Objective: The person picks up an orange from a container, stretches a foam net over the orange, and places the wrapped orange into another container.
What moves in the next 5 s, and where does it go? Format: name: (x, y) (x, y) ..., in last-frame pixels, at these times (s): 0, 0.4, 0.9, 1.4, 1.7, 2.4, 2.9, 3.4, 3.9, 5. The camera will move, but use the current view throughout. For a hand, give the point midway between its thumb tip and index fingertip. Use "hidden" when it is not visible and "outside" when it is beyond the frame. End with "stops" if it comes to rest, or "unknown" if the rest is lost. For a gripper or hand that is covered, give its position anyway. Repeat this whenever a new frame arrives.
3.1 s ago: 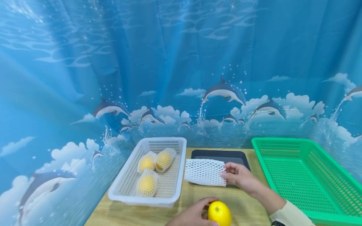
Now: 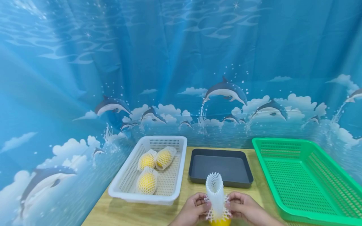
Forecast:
yellow-orange fruit: (220, 221) (220, 221) (220, 221) (220, 221) (220, 221) (221, 209) (220, 197) stops
white foam net sleeve: (217, 197) (217, 202) (218, 205) (219, 210) (218, 209) (221, 201) (221, 190) (219, 190) (218, 189) (218, 195)
left hand: (210, 201) (208, 205) (207, 208) (206, 212) (207, 212) (209, 203) (207, 191) (208, 189) stops

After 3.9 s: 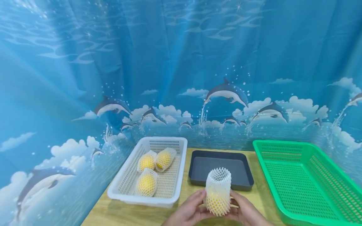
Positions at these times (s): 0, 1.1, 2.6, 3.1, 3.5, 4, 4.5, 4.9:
white foam net sleeve: (218, 192) (219, 198) (217, 200) (217, 199) (221, 199) (218, 197) stops

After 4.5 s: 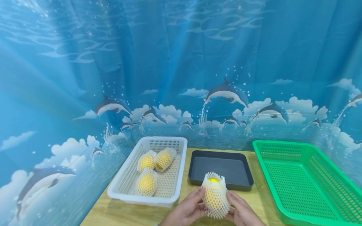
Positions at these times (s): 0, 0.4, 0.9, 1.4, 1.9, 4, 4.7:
yellow-orange fruit: (215, 195) (216, 196) (217, 198) (218, 197) (219, 197) (214, 210) (215, 208)
white foam net sleeve: (215, 196) (216, 196) (217, 199) (219, 199) (219, 199) (214, 209) (215, 206)
left hand: (207, 188) (208, 189) (209, 192) (207, 187) (209, 187) (211, 202) (212, 198)

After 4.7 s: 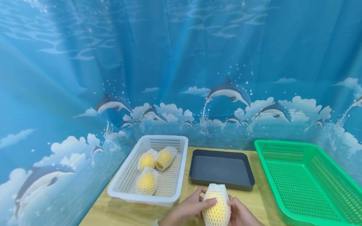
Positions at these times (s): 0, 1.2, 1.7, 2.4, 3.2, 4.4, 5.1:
yellow-orange fruit: (216, 208) (214, 205) (216, 203) (215, 198) (195, 175) (159, 151) (164, 154)
white foam net sleeve: (216, 207) (214, 204) (216, 202) (215, 198) (195, 175) (159, 150) (165, 154)
left hand: (213, 198) (213, 198) (213, 195) (212, 191) (190, 169) (157, 143) (166, 147)

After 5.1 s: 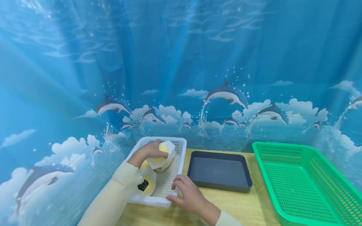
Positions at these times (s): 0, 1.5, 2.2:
yellow-orange fruit: (162, 155) (166, 175) (167, 175)
white foam net sleeve: (163, 155) (166, 176) (167, 175)
left hand: (164, 148) (172, 166) (174, 168)

